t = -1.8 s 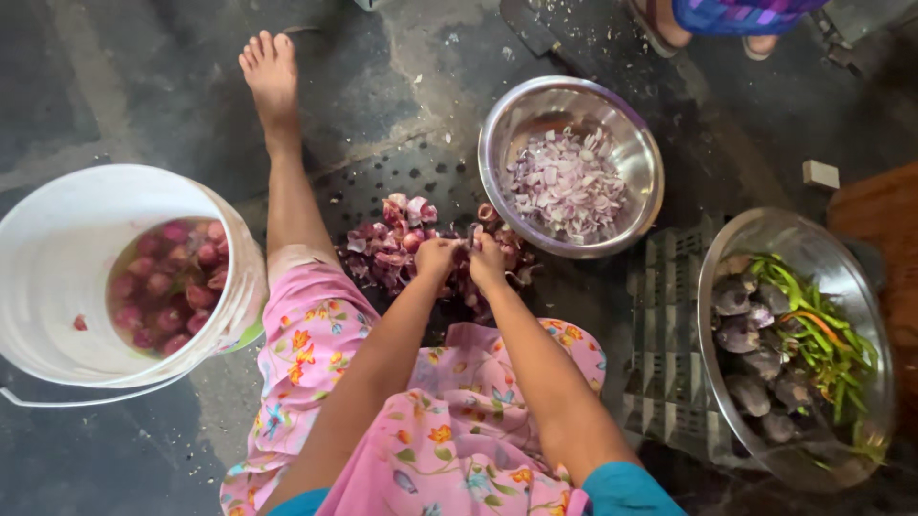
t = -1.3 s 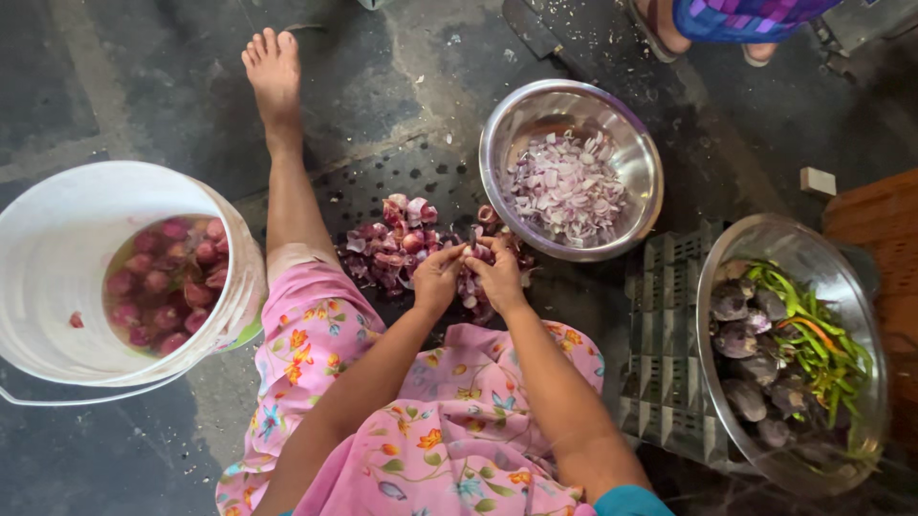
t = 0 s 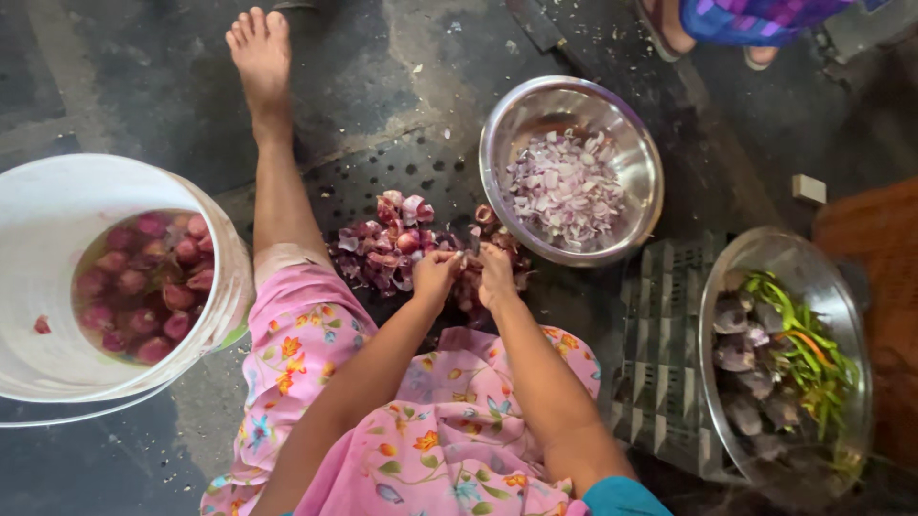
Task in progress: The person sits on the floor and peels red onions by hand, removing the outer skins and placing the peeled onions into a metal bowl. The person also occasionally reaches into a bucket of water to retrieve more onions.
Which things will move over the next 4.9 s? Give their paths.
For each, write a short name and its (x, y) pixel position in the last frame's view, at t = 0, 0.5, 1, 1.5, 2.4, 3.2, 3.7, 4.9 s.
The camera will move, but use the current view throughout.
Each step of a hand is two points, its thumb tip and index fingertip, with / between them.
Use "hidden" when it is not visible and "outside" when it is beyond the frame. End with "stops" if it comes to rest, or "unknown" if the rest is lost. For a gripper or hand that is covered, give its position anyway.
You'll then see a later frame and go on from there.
peeled onion piece: (468, 258) (581, 201) hidden hidden hidden hidden hidden hidden
peeled onion half: hidden (443, 270) (457, 268) (461, 257) (447, 243) (460, 252) (452, 241) (461, 253)
left hand: (459, 256)/(459, 258) (446, 285)/(453, 254) (452, 284)/(455, 247) (455, 264)/(457, 246) (452, 239)/(456, 241) (454, 261)/(457, 241) (453, 245)/(456, 237) (457, 259)/(458, 244)
right hand: (470, 253)/(470, 250) (560, 213)/(586, 190) (461, 278)/(458, 268) (465, 267)/(470, 254) (458, 252)/(468, 245) (468, 262)/(471, 249) (463, 255)/(470, 243) (466, 262)/(468, 246)

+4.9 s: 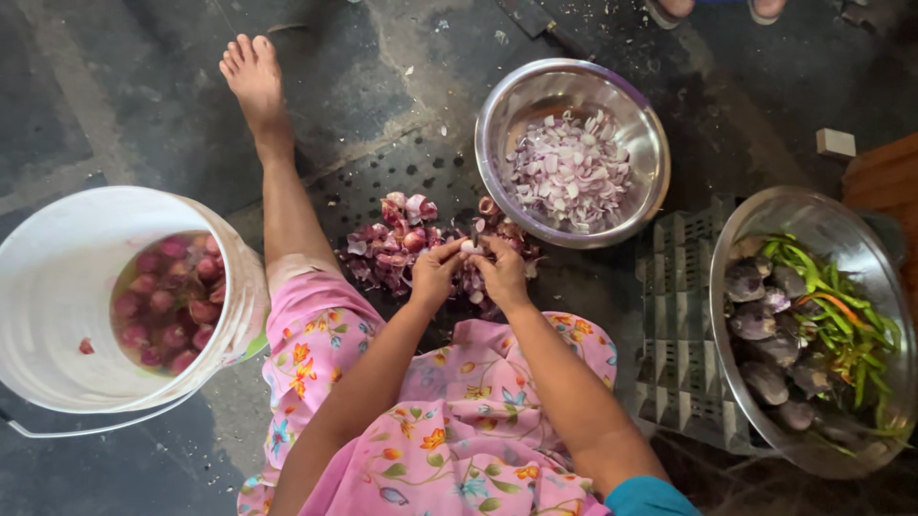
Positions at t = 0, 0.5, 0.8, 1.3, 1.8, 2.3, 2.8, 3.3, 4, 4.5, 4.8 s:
left hand: (464, 254)/(465, 240) (462, 252)/(463, 239) (462, 239)/(466, 234) (467, 252)/(465, 240) (466, 246)/(466, 240) (469, 263)/(472, 260) (251, 82)/(233, 54) (211, 85)/(196, 58) (200, 288)/(187, 277) (176, 295)/(148, 272) (122, 259)/(82, 215)
right hand: (473, 256)/(473, 240) (472, 251)/(472, 239) (467, 245)/(472, 230) (474, 252)/(474, 239) (472, 244)/(472, 235) (477, 256)/(473, 254) (602, 159)/(621, 140) (542, 227)/(566, 204) (532, 243)/(558, 213) (529, 238)/(543, 218) (531, 246)/(533, 233)

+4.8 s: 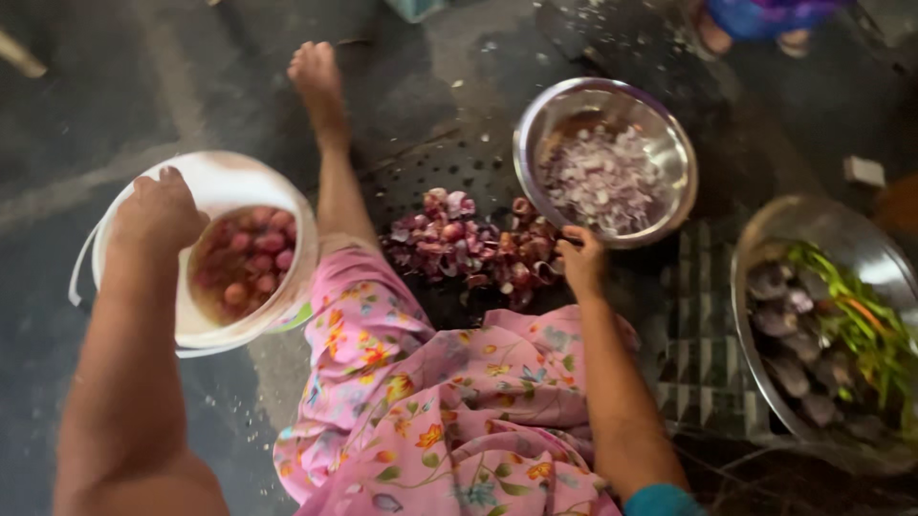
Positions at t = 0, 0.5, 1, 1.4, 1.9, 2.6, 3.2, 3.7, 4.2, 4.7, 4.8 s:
whole red onion: hidden (491, 243) (499, 236) (494, 232) (489, 235) (482, 238) (497, 234) (487, 238) (502, 260) (529, 272) (529, 272)
left hand: (207, 214)/(180, 173) (489, 248)/(494, 225) (498, 251)/(502, 221) (494, 243)/(498, 221) (491, 241)/(492, 228) (476, 244)/(478, 225) (495, 248)/(498, 219) (488, 236)/(489, 230) (493, 258)/(498, 250) (519, 277)/(517, 272) (518, 279)/(517, 274)
right hand: (560, 241)/(563, 229) (506, 259)/(508, 242) (507, 249)/(511, 229) (505, 241)/(507, 227) (499, 242)/(506, 235) (508, 257)/(516, 239) (512, 240)/(511, 233) (504, 246)/(505, 247) (515, 269)/(516, 247) (526, 280)/(525, 257) (525, 282)/(525, 257)

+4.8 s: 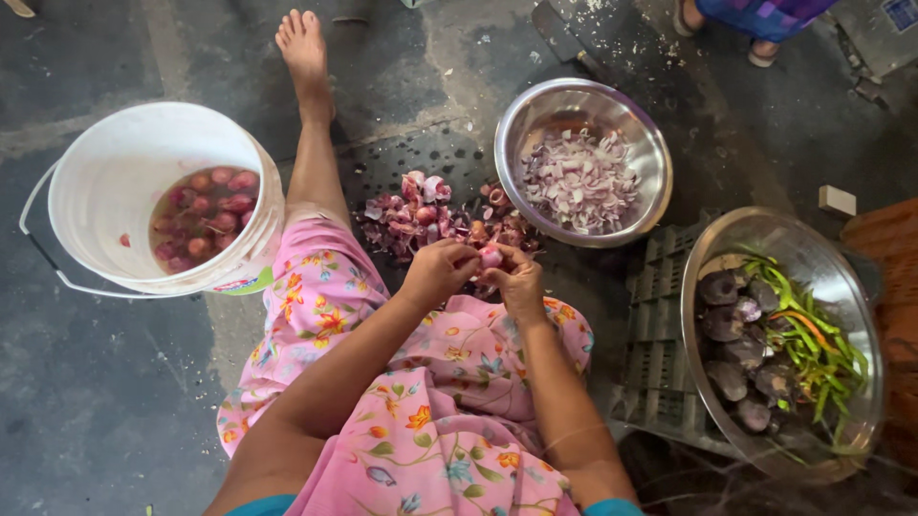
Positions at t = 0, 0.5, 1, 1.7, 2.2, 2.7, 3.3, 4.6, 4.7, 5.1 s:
whole red onion: (489, 258) (482, 264) (480, 266) (535, 247) (529, 238) (527, 248) (485, 263) (473, 270) stops
left hand: (475, 262)/(474, 257) (479, 270)/(489, 252) (479, 270)/(464, 270) (470, 258)/(472, 243) (362, 199)/(366, 182) (381, 157)/(388, 137) (474, 249)/(475, 241) (461, 267)/(455, 261) (458, 264)/(454, 263) (455, 252)/(459, 261)
right hand: (486, 268)/(489, 245) (479, 269)/(478, 247) (480, 273)/(477, 257) (614, 263)/(609, 263) (527, 248)/(537, 239) (523, 250)/(534, 242) (488, 272)/(492, 253) (473, 281)/(475, 261) (476, 283)/(474, 258) (469, 281)/(476, 253)

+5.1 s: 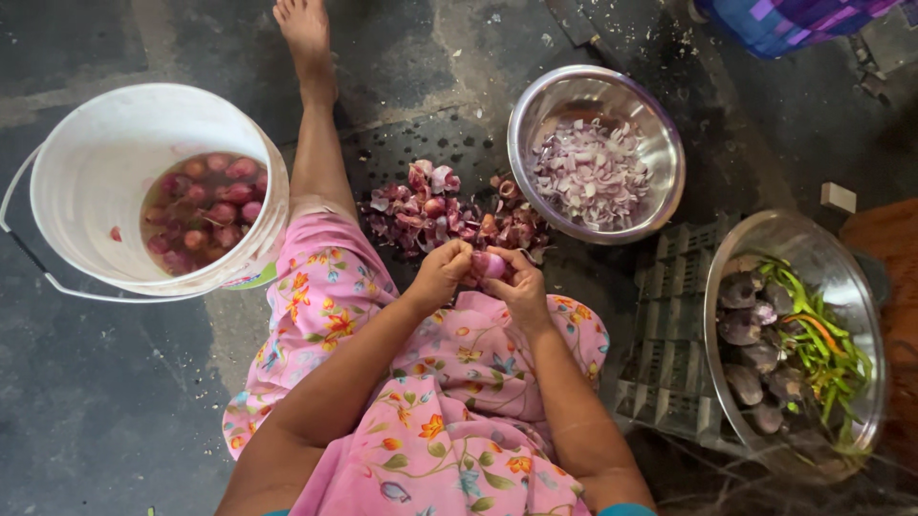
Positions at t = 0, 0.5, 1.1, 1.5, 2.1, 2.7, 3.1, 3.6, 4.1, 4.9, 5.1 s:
whole red onion: (489, 265) (488, 258) (494, 253) (492, 244) (490, 223) (482, 217) (480, 208) (484, 227) (483, 215) stops
left hand: (469, 250)/(473, 259) (468, 241)/(473, 248) (443, 192)/(444, 197) (460, 220)/(461, 204) (484, 234)/(490, 212) (476, 221)/(482, 212) (477, 213)/(481, 209) (483, 231)/(483, 223) (481, 223)/(487, 202) (477, 229)/(480, 212) (482, 227)/(487, 207)
right hand: (484, 280)/(491, 250) (484, 276)/(497, 245) (494, 270)/(500, 235) (490, 257)/(498, 231) (489, 236)/(499, 210) (479, 225)/(488, 206) (481, 226)/(495, 203) (486, 237)/(498, 215) (492, 226)/(494, 219) stops

